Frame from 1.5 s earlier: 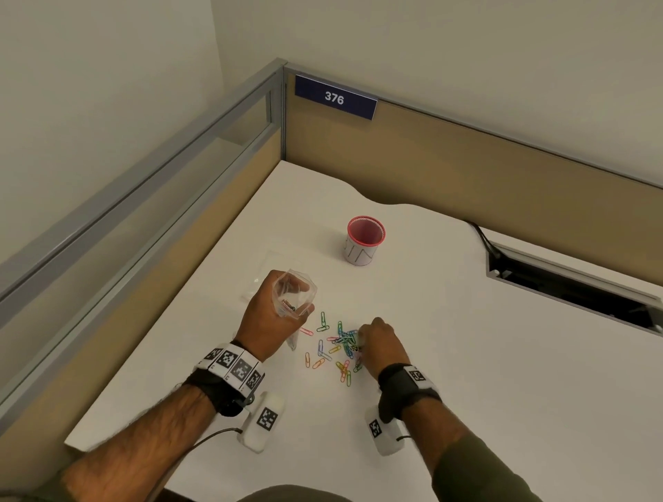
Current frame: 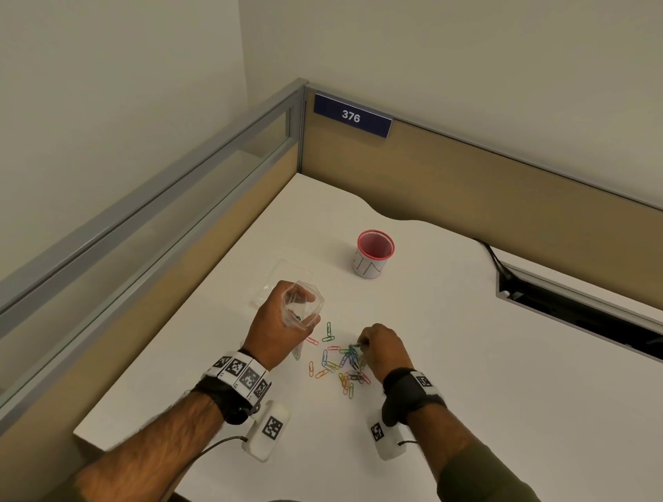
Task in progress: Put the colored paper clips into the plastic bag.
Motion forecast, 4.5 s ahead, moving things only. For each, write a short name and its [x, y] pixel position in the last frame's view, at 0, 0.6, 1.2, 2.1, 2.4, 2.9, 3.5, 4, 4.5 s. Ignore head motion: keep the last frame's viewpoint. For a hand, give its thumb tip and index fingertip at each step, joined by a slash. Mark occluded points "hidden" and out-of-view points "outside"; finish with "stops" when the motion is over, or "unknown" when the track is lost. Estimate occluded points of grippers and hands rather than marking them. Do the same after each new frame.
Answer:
clear plastic zip bag: [300, 308] [319, 308] [304, 305] [277, 301] [278, 302] [281, 300] [291, 301] [299, 303] [312, 306]
colored paper clips: [342, 363] [342, 363] [342, 363] [326, 361] [313, 364] [345, 380] [342, 374] [346, 369] [346, 369]
left hand: [319, 320]/[307, 299] [333, 319]/[324, 296] [321, 317]/[310, 296] [295, 313]/[284, 293] [294, 314]/[284, 295] [296, 312]/[286, 293] [308, 312]/[298, 293] [316, 316]/[306, 295] [331, 318]/[321, 291]
right hand: [366, 341]/[361, 341] [339, 286]/[335, 282] [379, 296]/[371, 292] [338, 344]/[329, 318] [313, 349]/[310, 335] [347, 363]/[343, 363] [352, 363]/[349, 362] [373, 326]/[372, 326] [320, 284]/[315, 283]

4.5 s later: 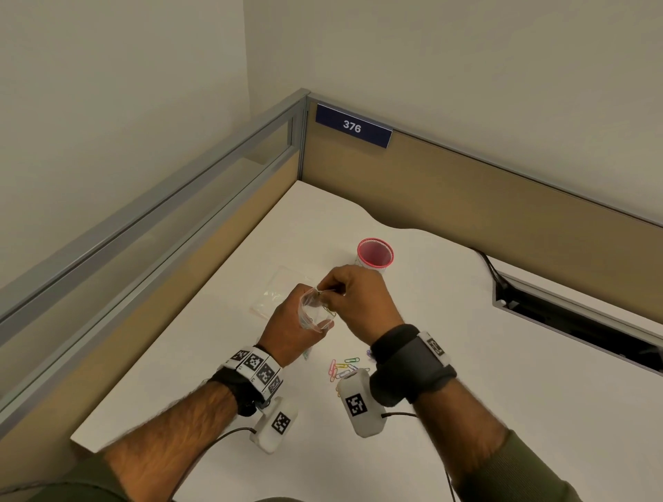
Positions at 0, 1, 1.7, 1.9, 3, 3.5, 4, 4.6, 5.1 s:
clear plastic zip bag: [314, 313] [296, 308] [301, 311] [297, 309] [301, 311] [312, 310] [313, 314] [319, 310] [307, 310]
left hand: [333, 324]/[322, 298] [310, 321]/[302, 300] [318, 322]/[307, 302] [313, 321]/[303, 301] [316, 324]/[306, 303] [327, 323]/[317, 301] [332, 321]/[325, 301] [332, 324]/[324, 303] [320, 324]/[310, 303]
right hand: [322, 291]/[318, 290] [376, 359]/[365, 349] [357, 369]/[354, 360] [361, 364]/[353, 349] [347, 365]/[345, 365] [363, 314]/[360, 310] [328, 316]/[321, 300] [371, 312]/[361, 309] [340, 363]/[332, 354]

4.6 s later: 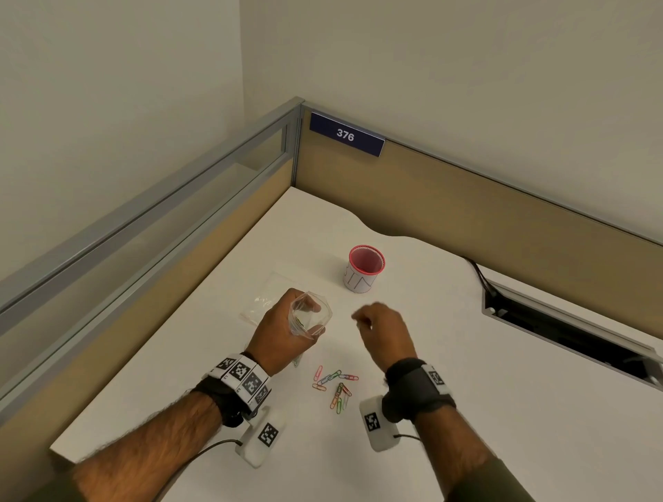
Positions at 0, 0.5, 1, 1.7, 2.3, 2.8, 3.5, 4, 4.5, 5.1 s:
clear plastic zip bag: [309, 317] [297, 317] [290, 316] [291, 318] [292, 316] [306, 319] [301, 321] stops
colored paper clips: [336, 387] [327, 387] [337, 401] [332, 394] [344, 389] [344, 389] [344, 389] [344, 389] [330, 389] [325, 388]
left hand: [321, 331]/[314, 309] [310, 330]/[301, 310] [305, 329]/[295, 309] [305, 331]/[295, 310] [306, 328]/[297, 308] [318, 333]/[309, 309] [313, 336]/[305, 315] [311, 334]/[302, 313] stops
right hand: [361, 319]/[351, 316] [330, 370]/[322, 361] [343, 381]/[339, 378] [341, 381]/[336, 382] [358, 363]/[359, 363] [327, 296]/[327, 291] [352, 338]/[348, 337] [349, 387]/[342, 386] [337, 383]/[334, 381] [333, 383]/[329, 387]

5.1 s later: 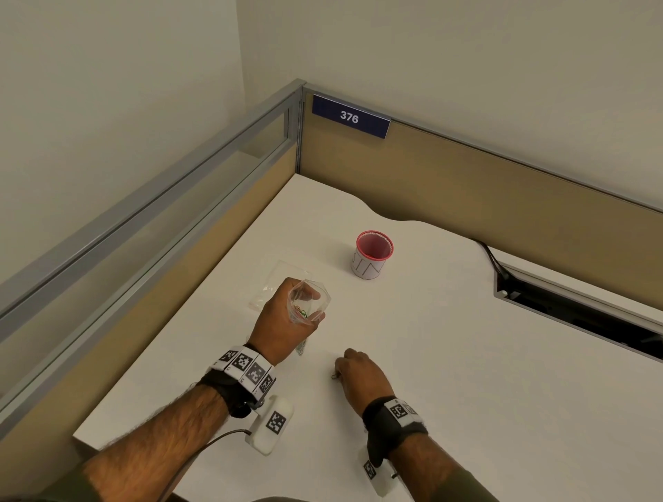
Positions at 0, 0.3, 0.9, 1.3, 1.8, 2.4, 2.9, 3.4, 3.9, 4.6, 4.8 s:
colored paper clips: [336, 375] [344, 372] [344, 372] [344, 372] [344, 372] [344, 372] [344, 372] [344, 372] [341, 363] stops
left hand: [321, 318]/[311, 297] [319, 317]/[309, 297] [334, 323]/[324, 301] [323, 326]/[315, 305] [325, 326]/[316, 305] [320, 322]/[311, 301] [329, 323]/[321, 299] [320, 324]/[311, 303] [317, 322]/[308, 300] [318, 316]/[309, 295] [314, 315]/[305, 294]
right hand: [344, 370]/[340, 373] [360, 363]/[355, 365] [323, 287]/[322, 286] [353, 307]/[357, 304] [351, 362]/[350, 365] [356, 358]/[357, 360] [332, 292]/[330, 294] [349, 340]/[357, 340] [345, 363]/[348, 363] [352, 365]/[347, 367] [348, 366]/[341, 357]

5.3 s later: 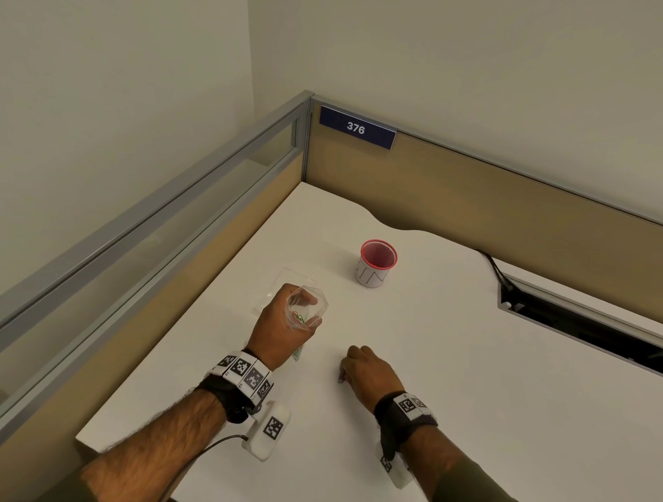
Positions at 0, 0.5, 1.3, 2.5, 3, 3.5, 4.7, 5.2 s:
clear plastic zip bag: [306, 311] [308, 311] [314, 312] [305, 312] [306, 311] [306, 311] [320, 313] [329, 312]
colored paper clips: [341, 378] [341, 377] [342, 362] [342, 367] [343, 372] [345, 368] hidden hidden
left hand: [316, 322]/[308, 302] [319, 323]/[311, 302] [327, 324]/[319, 303] [317, 324]/[309, 304] [316, 324]/[308, 304] [316, 323]/[308, 303] [338, 327]/[327, 301] [345, 332]/[333, 301]
right hand: [350, 374]/[346, 373] [352, 372]/[351, 375] [343, 302]/[344, 303] [350, 365]/[350, 366] [351, 376]/[350, 370] [350, 374]/[351, 366] [338, 298]/[336, 294] [331, 329]/[328, 323]

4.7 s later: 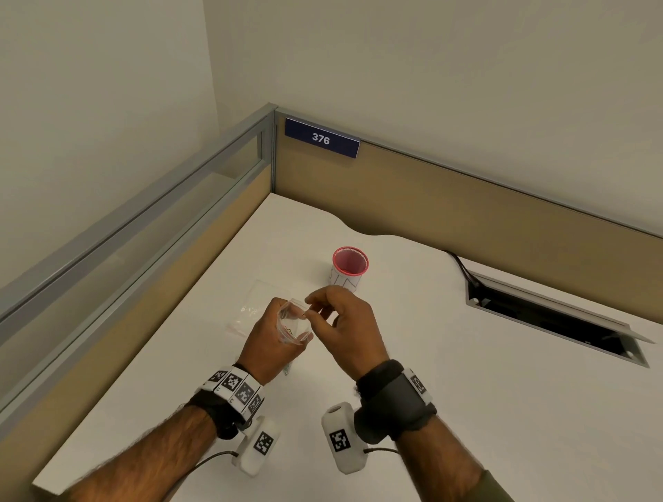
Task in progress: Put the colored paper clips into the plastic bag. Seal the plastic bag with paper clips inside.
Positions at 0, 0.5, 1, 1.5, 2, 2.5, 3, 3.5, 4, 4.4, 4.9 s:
clear plastic zip bag: [293, 324] [301, 323] [311, 340] [307, 326] [311, 329] [313, 333] [319, 337] [314, 344] [314, 346] [316, 334] [313, 329]
colored paper clips: hidden hidden [320, 360] [299, 337] [305, 342] [312, 344] [318, 345] [314, 351] [314, 354] [313, 342] [313, 337]
left hand: [312, 337]/[299, 311] [319, 341]/[305, 312] [283, 321]/[289, 298] [292, 305]/[296, 310] [294, 305]/[299, 312] [304, 313]/[305, 308] [309, 318]/[311, 320] [309, 318]/[312, 319] [308, 323]/[311, 323] [299, 312]/[301, 316] [301, 305]/[304, 310]
right hand: [308, 308]/[306, 304] [304, 340]/[301, 334] [321, 324]/[318, 326] [337, 333]/[330, 328] [326, 328]/[331, 300] [327, 317]/[325, 318] [333, 320]/[332, 320] [315, 318]/[318, 317] [323, 327]/[326, 326] [345, 327]/[350, 326] [328, 319]/[326, 317]

